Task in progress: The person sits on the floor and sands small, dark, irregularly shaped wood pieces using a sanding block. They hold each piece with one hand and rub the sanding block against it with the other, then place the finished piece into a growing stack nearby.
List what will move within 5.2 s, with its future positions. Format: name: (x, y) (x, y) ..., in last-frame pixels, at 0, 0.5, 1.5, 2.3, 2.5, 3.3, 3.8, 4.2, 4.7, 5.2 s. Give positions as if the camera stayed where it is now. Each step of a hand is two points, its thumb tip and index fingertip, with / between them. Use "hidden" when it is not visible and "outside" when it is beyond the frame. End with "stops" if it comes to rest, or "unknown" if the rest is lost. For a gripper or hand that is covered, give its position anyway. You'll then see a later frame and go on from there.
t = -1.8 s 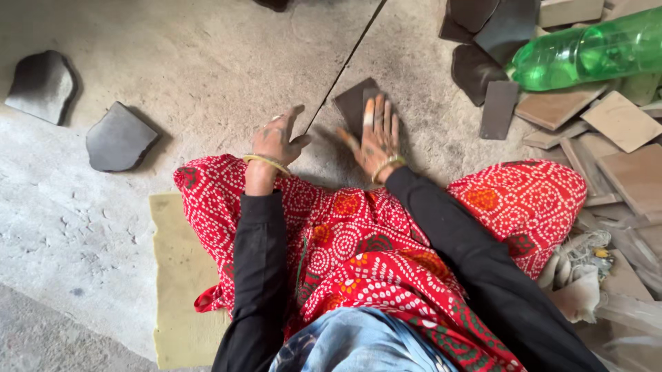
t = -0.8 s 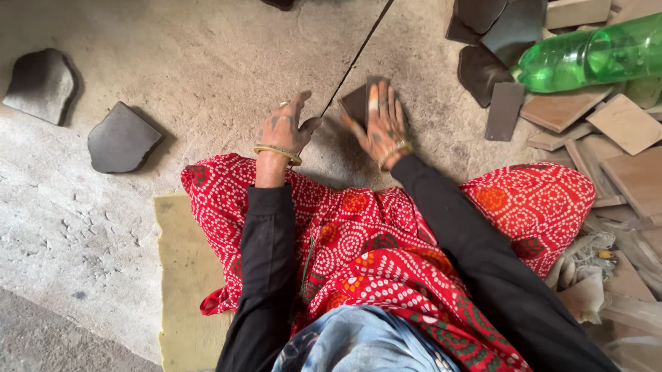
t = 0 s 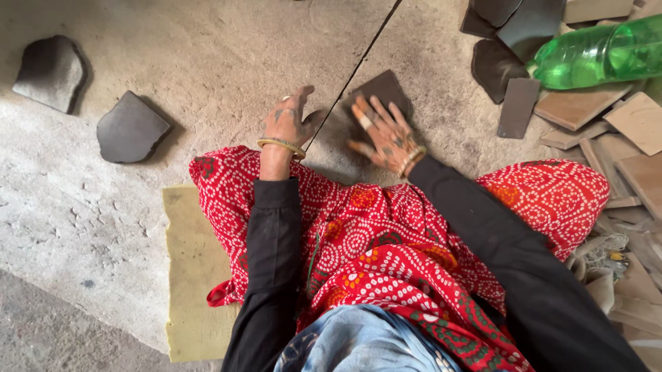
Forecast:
dark irregular wood piece: (379, 98) (381, 97) (370, 96) (379, 99) (367, 98) (365, 97) (378, 106) (359, 100) (366, 99) (356, 97)
left hand: (325, 113)/(311, 86) (324, 117)/(312, 91) (338, 118)/(327, 90) (330, 124)/(320, 97) (331, 124)/(321, 97) (321, 118)/(314, 93) (358, 113)/(398, 81) (345, 140)/(327, 105) (316, 120)/(319, 115) (324, 121)/(324, 118)
right hand: (353, 145)/(357, 104) (357, 146)/(358, 107) (360, 113)/(386, 78) (356, 146)/(357, 98) (351, 123)/(372, 80) (352, 128)/(367, 94) (359, 159)/(373, 143) (354, 145)/(356, 111) (341, 150)/(344, 106) (342, 118)/(364, 79)

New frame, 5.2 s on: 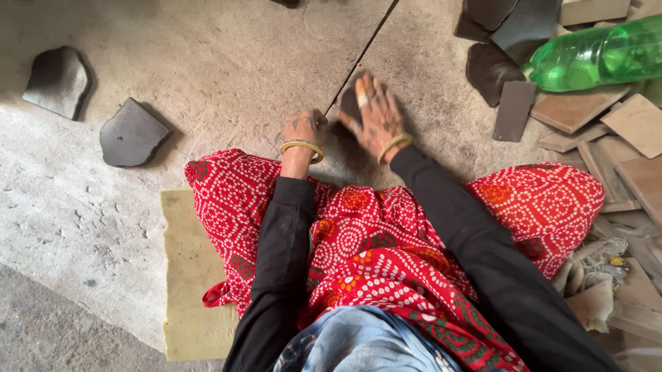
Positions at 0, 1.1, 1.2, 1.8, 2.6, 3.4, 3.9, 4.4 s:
dark irregular wood piece: (355, 101) (369, 109) (367, 105) (362, 111) (332, 123) (357, 125) (356, 126) (350, 146)
rectangular sanding block: hidden hidden hidden hidden (362, 136) (350, 126) (369, 109) (354, 131)
left hand: (323, 125)/(324, 122) (322, 119)/(328, 106) (319, 119)/(324, 102) (317, 114)/(324, 97) (333, 127)/(335, 92) (350, 145)/(361, 117) (350, 146)/(363, 111) (357, 153)/(361, 138)
right hand: (340, 122)/(362, 83) (338, 143)/(348, 103) (341, 136)/(349, 96) (347, 157)/(364, 116) (361, 157)/(364, 121) (360, 150)/(363, 116) (381, 135)/(381, 114) (374, 150)/(363, 124)

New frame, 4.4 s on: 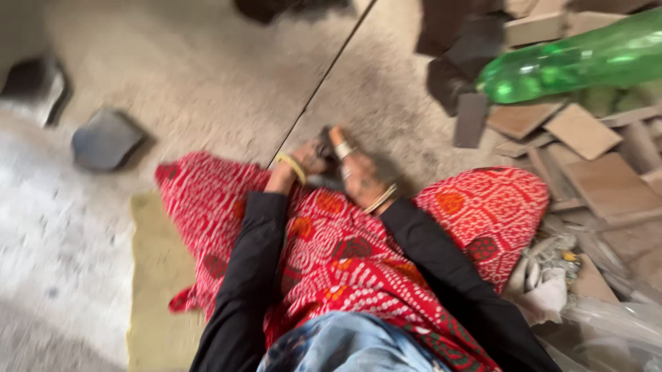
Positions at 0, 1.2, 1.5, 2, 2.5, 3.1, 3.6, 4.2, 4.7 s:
dark irregular wood piece: (327, 157) (329, 145) (319, 156) (322, 161) (322, 159) (339, 131) (335, 145) (335, 144) (340, 152)
rectangular sanding block: (328, 142) (338, 131) (319, 139) (321, 139) (321, 141) (367, 126) (337, 128) (351, 127) (346, 133)
left hand: (334, 163)/(337, 150) (336, 163)/(346, 145) (333, 164)/(345, 155) (347, 154)/(355, 135) (343, 155)/(345, 146) (340, 144)/(342, 125) (333, 155)/(328, 140) (331, 153)/(335, 131) (348, 158)/(337, 127)
right hand: (347, 160)/(336, 134) (355, 151)/(347, 120) (342, 162)/(333, 131) (345, 162)/(334, 132) (344, 157)/(334, 127) (361, 143)/(364, 137) (357, 153)/(347, 117) (346, 143)/(359, 108) (344, 139)/(352, 129)

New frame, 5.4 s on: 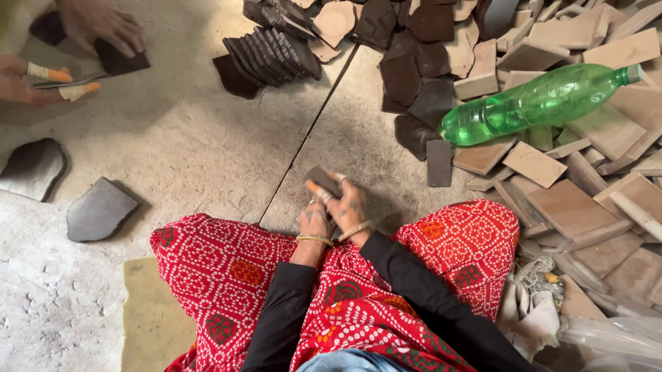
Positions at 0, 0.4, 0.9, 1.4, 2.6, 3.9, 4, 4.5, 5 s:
dark irregular wood piece: (329, 215) (324, 209) (327, 205) (337, 189) (338, 187) (334, 184) (334, 181) (328, 210) (313, 199)
rectangular sanding block: (324, 183) (321, 181) (322, 180) (335, 157) (346, 152) (317, 184) (318, 180) (319, 177) (315, 167)
left hand: (339, 215)/(324, 192) (335, 210)/(322, 190) (333, 190)/(335, 193) (341, 207)/(329, 173) (337, 214)/(329, 178) (341, 201)/(332, 188) (341, 199)/(331, 190) (341, 202)/(333, 194) (321, 207)/(317, 184)
right hand: (319, 187)/(331, 173) (314, 183)/(327, 170) (319, 185)/(328, 171) (332, 166)/(340, 151) (342, 153)/(349, 138) (314, 186)/(322, 169) (315, 179)/(324, 166) (316, 176)/(326, 165) (319, 180)/(323, 155)

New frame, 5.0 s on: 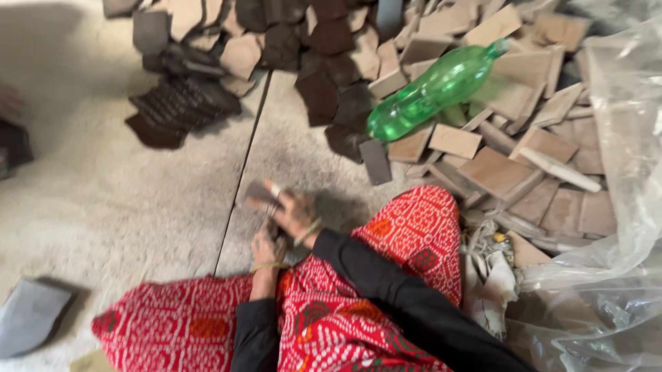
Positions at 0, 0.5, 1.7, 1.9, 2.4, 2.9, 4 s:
dark irregular wood piece: (273, 227) (268, 223) (291, 221) (289, 219) (289, 234) (291, 227) (295, 218)
rectangular sanding block: (263, 196) (264, 191) (275, 199) (273, 198) (268, 218) (273, 208) (282, 192)
left hand: (283, 233)/(273, 211) (276, 229)/(270, 209) (296, 234)/(286, 213) (294, 238)/(282, 210) (305, 232)/(296, 216) (300, 235)/(294, 220) (303, 234)/(299, 203)
right hand: (271, 208)/(267, 183) (266, 200)/(268, 186) (269, 192)/(276, 190) (270, 196)/(274, 196) (268, 208)/(271, 201) (273, 201)/(278, 194) (281, 189)/(288, 177)

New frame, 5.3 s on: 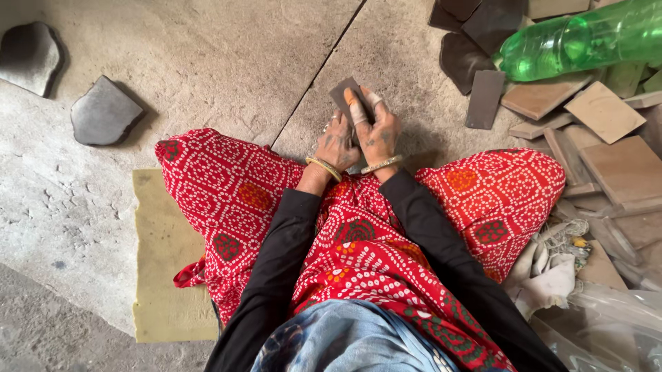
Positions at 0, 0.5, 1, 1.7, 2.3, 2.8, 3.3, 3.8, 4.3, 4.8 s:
dark irregular wood piece: (353, 132) (355, 129) (349, 133) (351, 128) (347, 135) (344, 134) (342, 143) (346, 147) (343, 146) (349, 130)
rectangular sanding block: (351, 99) (347, 96) (355, 100) (349, 95) (344, 103) (343, 101) (338, 109) (339, 112) (335, 113) (355, 91)
left hand: (361, 143)/(352, 110) (351, 153)/(352, 111) (339, 150)/(353, 110) (348, 140)/(349, 116) (346, 140)/(350, 123) (342, 144)/(349, 117) (348, 151)/(344, 139) (349, 160)/(337, 130) (346, 156)/(345, 136) (342, 151)/(347, 113)
right hand: (354, 97)/(360, 86) (355, 87)/(362, 90) (360, 93)/(361, 88) (348, 88)/(353, 84) (349, 97)/(356, 90) (351, 100)/(359, 90) (339, 114)/(347, 105) (341, 111)/(350, 105) (339, 105)/(347, 103) (355, 97)/(357, 95)

